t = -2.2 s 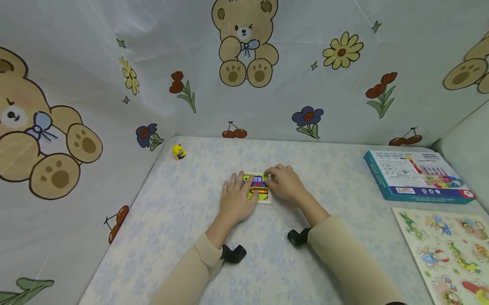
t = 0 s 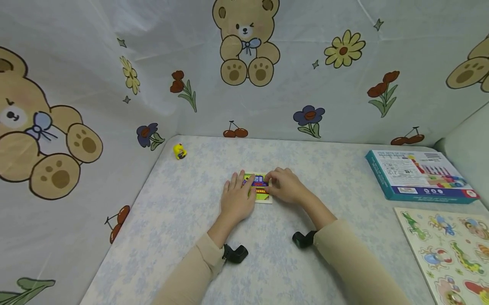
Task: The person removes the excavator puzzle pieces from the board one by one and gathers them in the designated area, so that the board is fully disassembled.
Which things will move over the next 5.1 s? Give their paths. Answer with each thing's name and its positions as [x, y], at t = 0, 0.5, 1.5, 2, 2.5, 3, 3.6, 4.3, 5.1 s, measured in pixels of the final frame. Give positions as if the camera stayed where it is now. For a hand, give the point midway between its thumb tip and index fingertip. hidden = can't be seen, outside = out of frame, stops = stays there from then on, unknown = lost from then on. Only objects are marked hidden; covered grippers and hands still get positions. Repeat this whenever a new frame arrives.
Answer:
right hand: [268, 187] [266, 196] [267, 198] [269, 198] [268, 199] [270, 199] [269, 199] [266, 199] [268, 195]

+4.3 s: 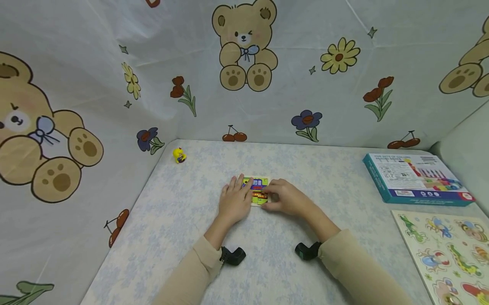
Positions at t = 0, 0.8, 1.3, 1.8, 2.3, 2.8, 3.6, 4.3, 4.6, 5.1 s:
green and red corner puzzle piece: [262, 199] [265, 196] [286, 194] [335, 201] [345, 204] [342, 202] [344, 206] stops
right hand: [265, 202] [267, 198] [288, 198] [336, 204] [347, 206] [340, 201] [278, 190] [267, 191] stops

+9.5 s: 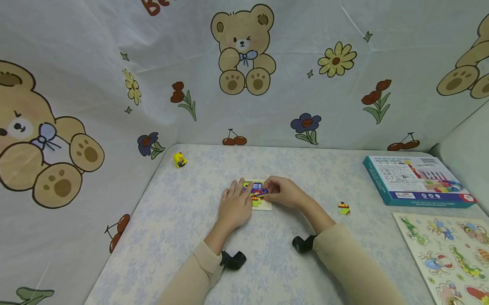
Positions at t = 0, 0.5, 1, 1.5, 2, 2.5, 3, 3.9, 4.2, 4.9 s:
purple and red edge puzzle piece: [263, 193] [263, 192] [289, 184] [334, 185] [341, 191] stops
right hand: [268, 194] [267, 192] [295, 184] [340, 186] [348, 192] [345, 189] [293, 183] [265, 188] stops

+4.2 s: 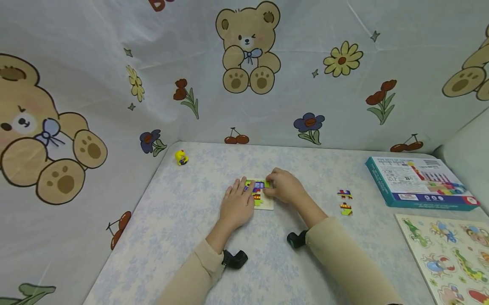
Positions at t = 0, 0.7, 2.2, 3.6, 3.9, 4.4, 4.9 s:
green and blue corner puzzle piece: [267, 185] [266, 184] [266, 184] [342, 177] [345, 177] [345, 179] hidden
right hand: [267, 187] [267, 187] [266, 187] [345, 174] [348, 176] [348, 179] [335, 172]

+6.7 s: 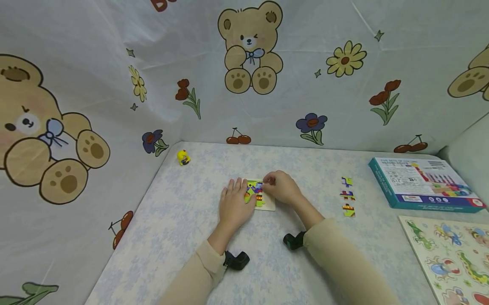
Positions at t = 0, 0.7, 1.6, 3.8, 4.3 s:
green and purple edge puzzle piece: [259, 185] [259, 185] [259, 184] [322, 175] [322, 176]
right hand: [266, 185] [265, 187] [264, 188] [330, 174] [330, 177]

